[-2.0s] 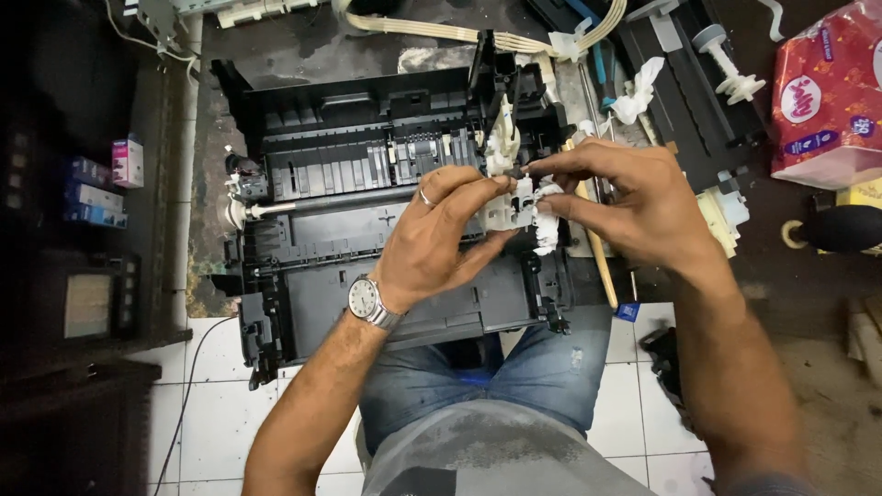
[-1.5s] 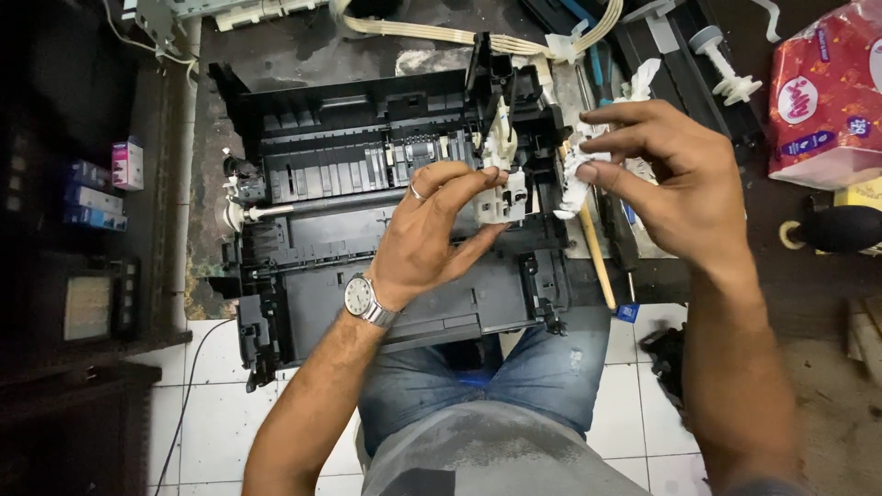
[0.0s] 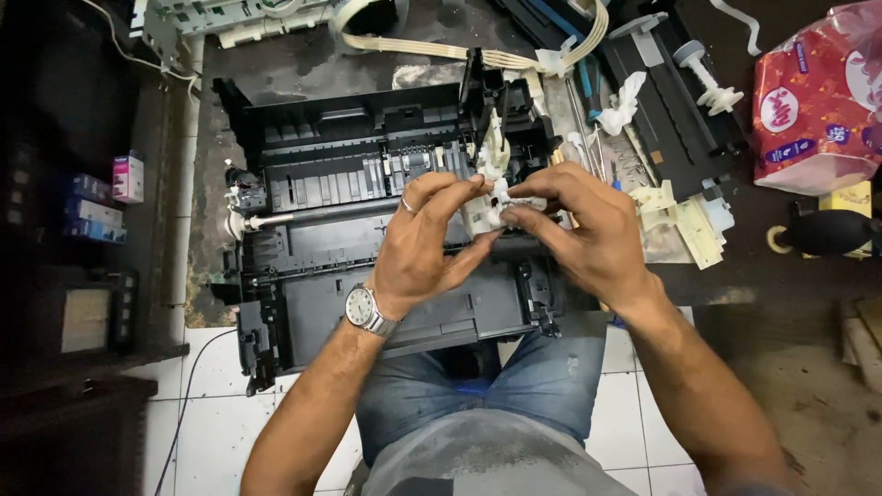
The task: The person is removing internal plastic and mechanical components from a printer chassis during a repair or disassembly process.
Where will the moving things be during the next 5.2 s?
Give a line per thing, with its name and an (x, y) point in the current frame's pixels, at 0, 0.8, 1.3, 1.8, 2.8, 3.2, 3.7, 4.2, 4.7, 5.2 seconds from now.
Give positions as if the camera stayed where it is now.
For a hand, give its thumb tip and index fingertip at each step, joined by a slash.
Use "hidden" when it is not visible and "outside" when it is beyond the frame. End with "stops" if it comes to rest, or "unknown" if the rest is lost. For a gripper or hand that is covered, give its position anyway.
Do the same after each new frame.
white and black plastic printer mechanism: (487, 211) (483, 204) (481, 200) (493, 198) (445, 170) (488, 184) (509, 186) (501, 180) (555, 170) (580, 185)
crumpled white tissue: (515, 201) (543, 181) (567, 185) (599, 200) (750, 200) stops
left hand: (492, 224)/(479, 178) (489, 219)/(464, 169) (489, 216)/(448, 149) (493, 220)/(457, 154) (424, 162)/(425, 145) (459, 192)/(447, 166) (481, 197)/(463, 176) (487, 205)/(450, 185) (412, 196)/(463, 192) (460, 184)/(445, 204)
right hand: (508, 207)/(511, 191) (538, 171)/(546, 160) (572, 174)/(579, 159) (625, 187)/(627, 173) (730, 191)/(764, 165) (480, 256)/(504, 196) (495, 246)/(516, 197) (508, 218)/(523, 168) (595, 177)/(572, 164) (600, 180)/(588, 167)

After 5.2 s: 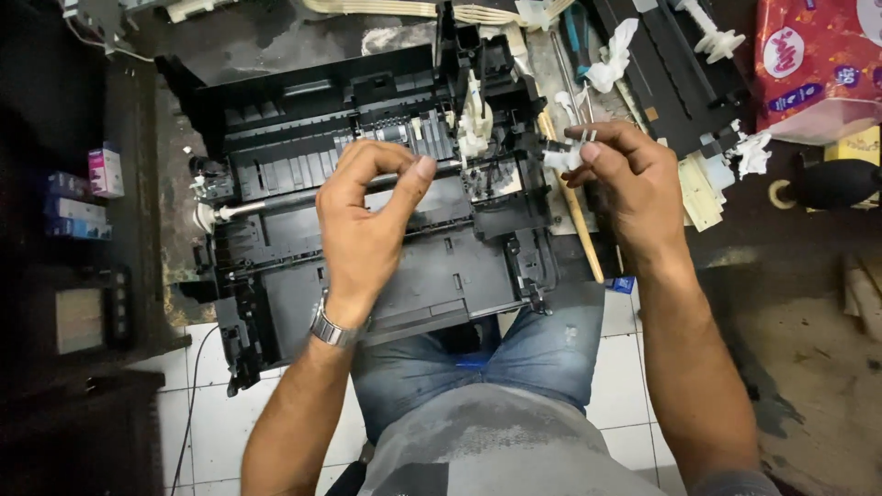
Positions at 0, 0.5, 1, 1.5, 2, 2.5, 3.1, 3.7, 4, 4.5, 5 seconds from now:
white and black plastic printer mechanism: (564, 153) (592, 140) (600, 99) (561, 74) stops
long black plastic printer tray: (667, 66) (667, 66) (667, 66) (667, 66) (667, 66) (667, 66) (690, 66) (690, 61) (708, 50) (727, 37) (727, 37)
left hand: (431, 161)/(417, 184) (454, 163)/(443, 146) (449, 163)/(439, 150) (450, 169)/(439, 156) (456, 167)/(444, 154) (454, 169)/(452, 157) stops
right hand: (586, 145)/(574, 131) (604, 154)/(620, 122) (602, 134)/(630, 90) (576, 104)/(589, 60) (658, 130)/(691, 131) (657, 178)/(667, 164) (678, 129)/(712, 105) (652, 134)/(713, 88) (673, 124)/(702, 86) (609, 160)/(623, 137) (622, 139)/(627, 125)

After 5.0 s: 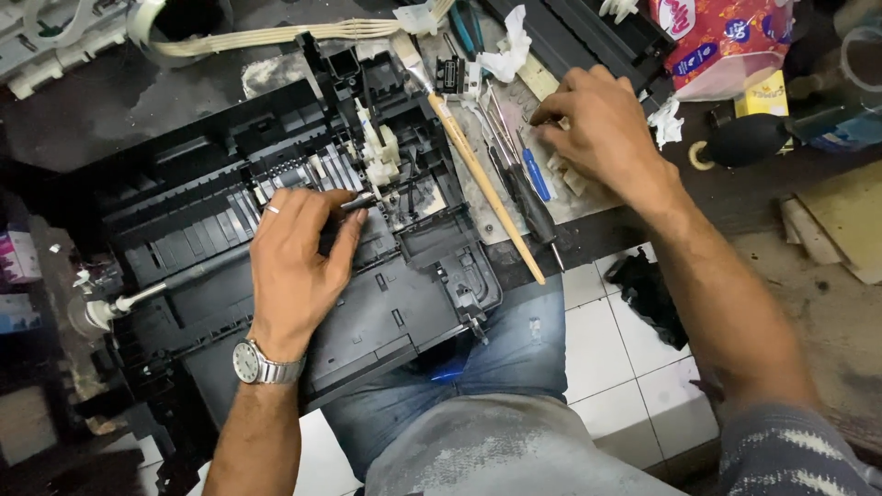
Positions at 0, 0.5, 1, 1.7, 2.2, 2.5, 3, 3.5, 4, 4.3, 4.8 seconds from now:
small metal spring: hidden hidden hidden hidden hidden (517, 96) (538, 100) (399, 213) (391, 216) stops
left hand: (362, 211)/(351, 203) (358, 211)/(347, 203) (357, 213)/(347, 204) (357, 212)/(347, 204) (361, 214)/(348, 207) (361, 213)/(351, 207) (374, 217)/(364, 211) (385, 220)/(377, 210) (384, 227)/(378, 215) (376, 219)/(380, 217) (376, 223)/(378, 224)
right hand: (534, 133)/(538, 117) (520, 130)/(529, 115) (528, 120)/(534, 106) (524, 119)/(533, 116) (515, 144)/(536, 116) (517, 108)/(525, 107) (542, 96)/(543, 89) (409, 216)/(413, 192) (398, 212)/(404, 195) (391, 214)/(398, 196) (405, 220)/(409, 208)

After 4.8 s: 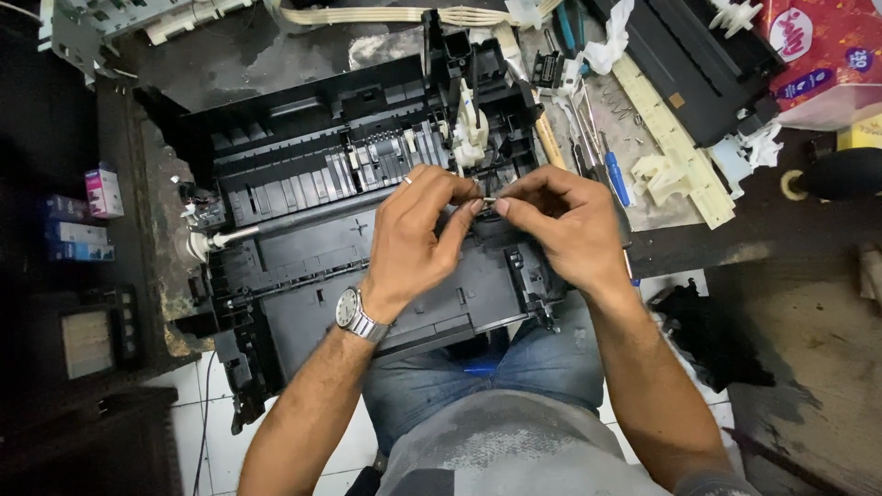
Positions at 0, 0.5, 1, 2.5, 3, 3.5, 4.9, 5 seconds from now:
small metal spring: (489, 201) (494, 204) (489, 202) (481, 190) (478, 188) (477, 188) (498, 188) hidden
left hand: (474, 200)/(477, 200) (480, 204)/(481, 206) (481, 200)/(487, 200) (450, 183)/(454, 182) (450, 184)/(452, 184) (450, 188)/(454, 186) (474, 231)/(484, 219) (475, 231)/(484, 219)
right hand: (497, 202)/(502, 191) (508, 204)/(509, 196) (495, 204)/(501, 197) (505, 197)/(513, 194) (493, 188)/(514, 195) (497, 186)/(518, 193) (511, 187)/(515, 188) (532, 187)/(534, 182)

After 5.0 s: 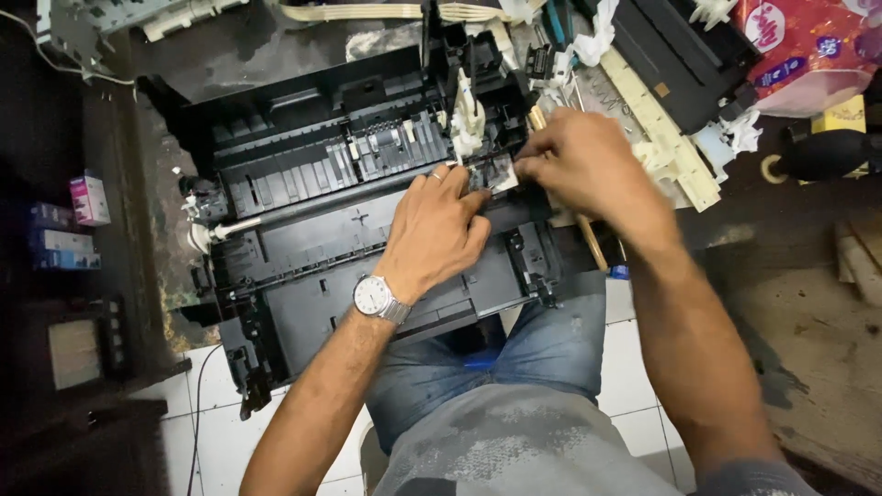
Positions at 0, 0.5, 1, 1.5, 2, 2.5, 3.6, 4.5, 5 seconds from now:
white and black plastic printer mechanism: (550, 66) (550, 66) (550, 66) (551, 70) (553, 82) (584, 59) (443, 154) (412, 151) (414, 151)
left hand: (475, 217)/(483, 206) (467, 203)/(475, 202) (432, 179)/(444, 193) (422, 175)/(440, 182) (427, 176)/(445, 179) (437, 175)/(449, 174) (454, 178)/(436, 139) (432, 171)/(407, 132) (433, 169)/(406, 133)
right hand: (529, 173)/(530, 169) (632, 90)/(657, 84) (552, 100)/(573, 39) (560, 88)/(569, 45) (569, 90)/(569, 62) (605, 62)/(609, 33) (477, 116)/(474, 108) (496, 173)/(518, 173) (498, 174)/(507, 172)

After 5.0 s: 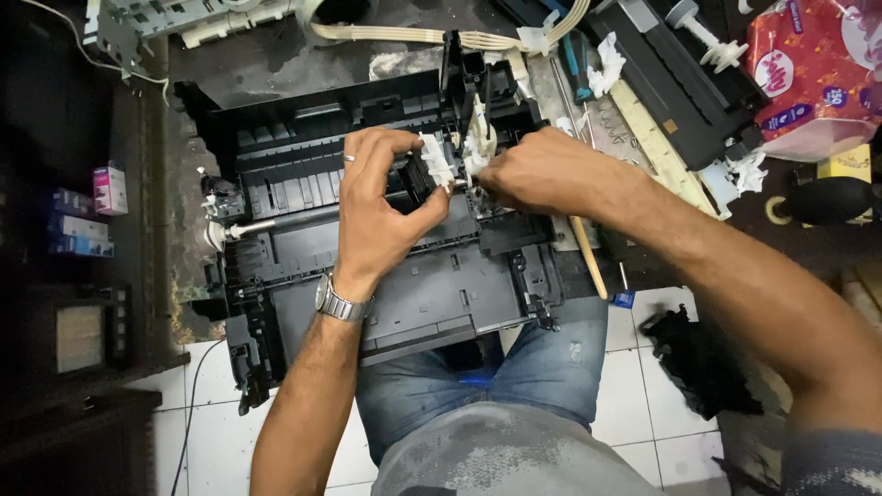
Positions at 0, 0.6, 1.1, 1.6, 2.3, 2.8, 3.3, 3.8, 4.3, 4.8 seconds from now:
white and black plastic printer mechanism: (429, 167) (438, 171) (444, 174) (460, 178) (463, 176) (480, 181) (485, 188) (492, 190) (498, 184) (495, 176)
left hand: (445, 185)/(422, 150) (453, 191)/(436, 156) (457, 198)/(444, 159) (473, 213)/(463, 162) (475, 205)/(469, 158) (494, 213)/(483, 169) (497, 213)/(489, 171) (494, 212)/(490, 173) (497, 213)/(495, 169) (497, 205)/(488, 151)

